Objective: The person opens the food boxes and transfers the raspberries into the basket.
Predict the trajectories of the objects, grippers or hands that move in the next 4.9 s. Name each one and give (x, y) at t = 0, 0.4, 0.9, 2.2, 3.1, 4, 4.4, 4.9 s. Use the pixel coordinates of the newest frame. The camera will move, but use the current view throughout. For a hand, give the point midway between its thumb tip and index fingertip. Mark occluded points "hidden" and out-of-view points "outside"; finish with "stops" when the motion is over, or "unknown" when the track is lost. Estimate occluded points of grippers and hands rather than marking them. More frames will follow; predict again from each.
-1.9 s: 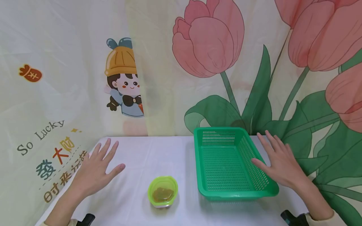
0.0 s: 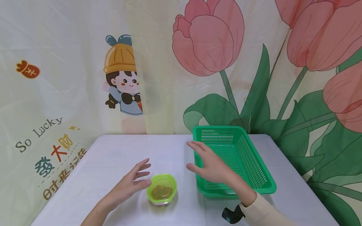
left hand: (142, 169) (143, 172) (144, 174) (147, 183) stops
right hand: (178, 152) (171, 157) (166, 162) (157, 176) (156, 188) (156, 193) stops

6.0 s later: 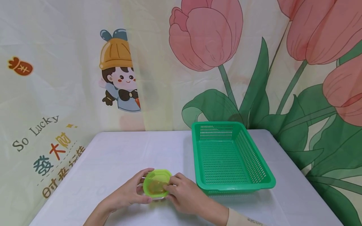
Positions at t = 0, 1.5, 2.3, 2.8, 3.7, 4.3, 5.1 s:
lime green plastic lid: (158, 183) (158, 183) (158, 183) (157, 174) (162, 150) (164, 141) (167, 147)
right hand: (157, 190) (158, 192) (158, 191) (158, 187) (161, 148) (163, 133) (164, 137)

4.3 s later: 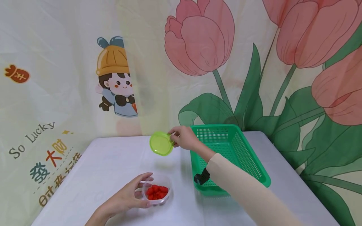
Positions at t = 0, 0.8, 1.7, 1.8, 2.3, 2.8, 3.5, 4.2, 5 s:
lime green plastic lid: (161, 144) (165, 150) (165, 158) (165, 158) (166, 161) stops
right hand: (160, 136) (161, 141) (161, 149) (162, 149) (163, 149) (159, 150) (158, 162) (152, 176) (151, 182)

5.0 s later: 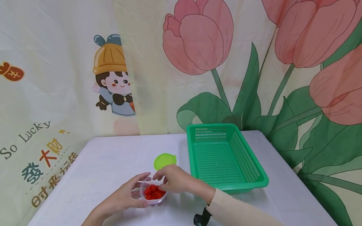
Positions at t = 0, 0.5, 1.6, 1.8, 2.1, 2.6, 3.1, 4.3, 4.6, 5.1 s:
red raspberry: hidden hidden hidden hidden (155, 185) (155, 179) (177, 148) (200, 143) (201, 147) (200, 152)
right hand: (148, 182) (145, 187) (144, 187) (144, 186) (144, 186) (146, 178) (167, 149) (190, 144) (191, 147) (191, 152)

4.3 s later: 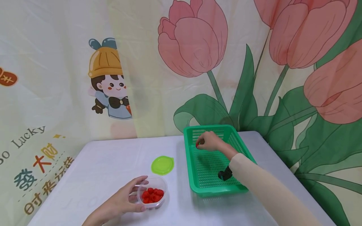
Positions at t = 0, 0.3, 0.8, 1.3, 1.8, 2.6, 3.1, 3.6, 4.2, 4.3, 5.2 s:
red raspberry: (197, 145) (198, 148) (198, 154) (197, 158) (197, 161) stops
right hand: (187, 146) (188, 148) (188, 154) (187, 156) (187, 159) (189, 152) (184, 148) (171, 156) (158, 170) (156, 171) (145, 184)

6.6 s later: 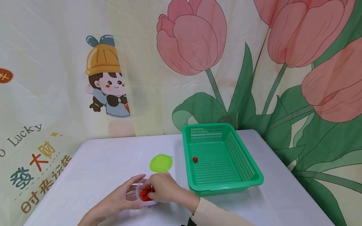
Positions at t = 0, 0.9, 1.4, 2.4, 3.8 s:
red raspberry: hidden hidden (147, 188) (179, 145) (201, 152)
right hand: (137, 191) (136, 190) (139, 186) (170, 144) (192, 150)

